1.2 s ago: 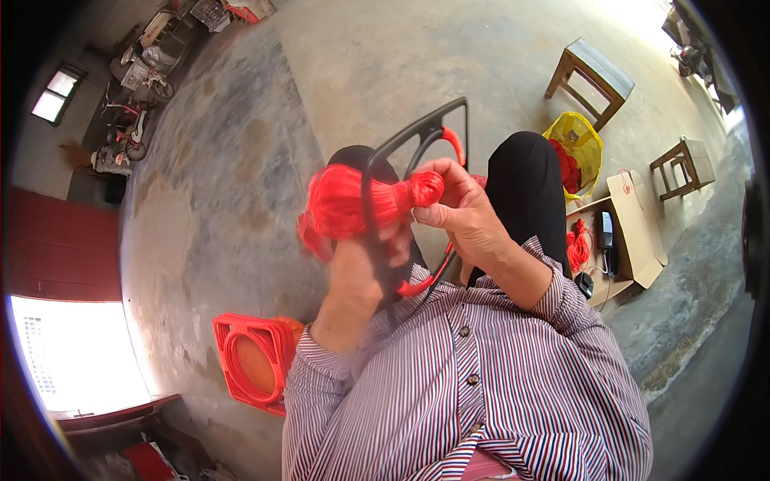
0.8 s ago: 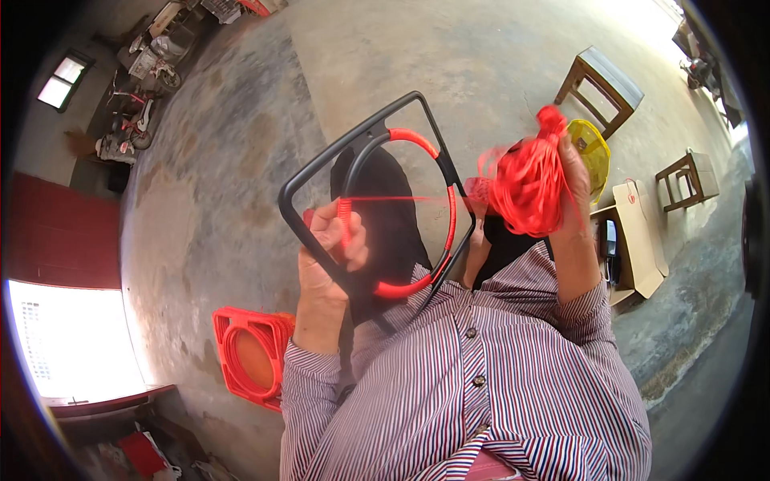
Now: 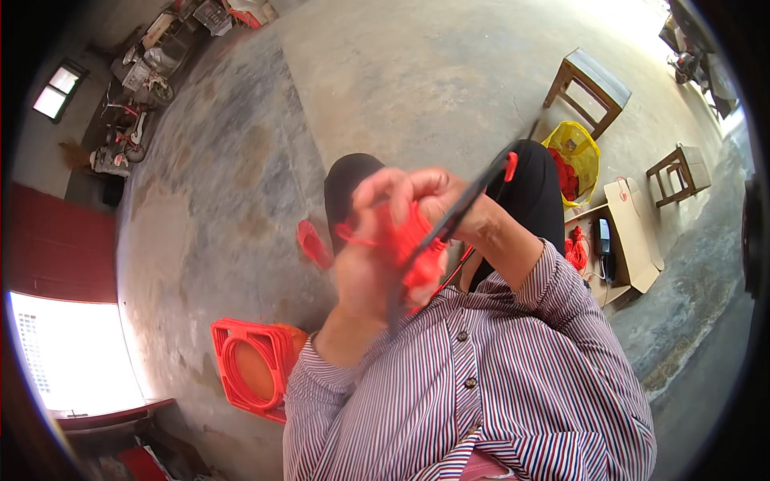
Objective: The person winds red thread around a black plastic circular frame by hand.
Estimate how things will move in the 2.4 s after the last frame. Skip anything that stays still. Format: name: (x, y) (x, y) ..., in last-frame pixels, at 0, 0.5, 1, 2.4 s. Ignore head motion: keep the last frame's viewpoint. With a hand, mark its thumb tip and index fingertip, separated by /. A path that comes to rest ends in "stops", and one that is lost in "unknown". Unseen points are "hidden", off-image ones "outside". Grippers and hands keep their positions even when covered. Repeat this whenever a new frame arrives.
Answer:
black plastic frame with circular ring: (448, 228) (414, 214) (394, 212) (392, 210)
bundle of red thread: (404, 240) (373, 204) (512, 194) (539, 148)
left hand: (368, 217)/(433, 215) (374, 225)/(388, 205) (336, 226)/(363, 210) (345, 225)/(361, 195)
right hand: (408, 212)/(392, 212) (421, 237)/(413, 192) (521, 157)/(497, 161) (558, 118)/(528, 112)

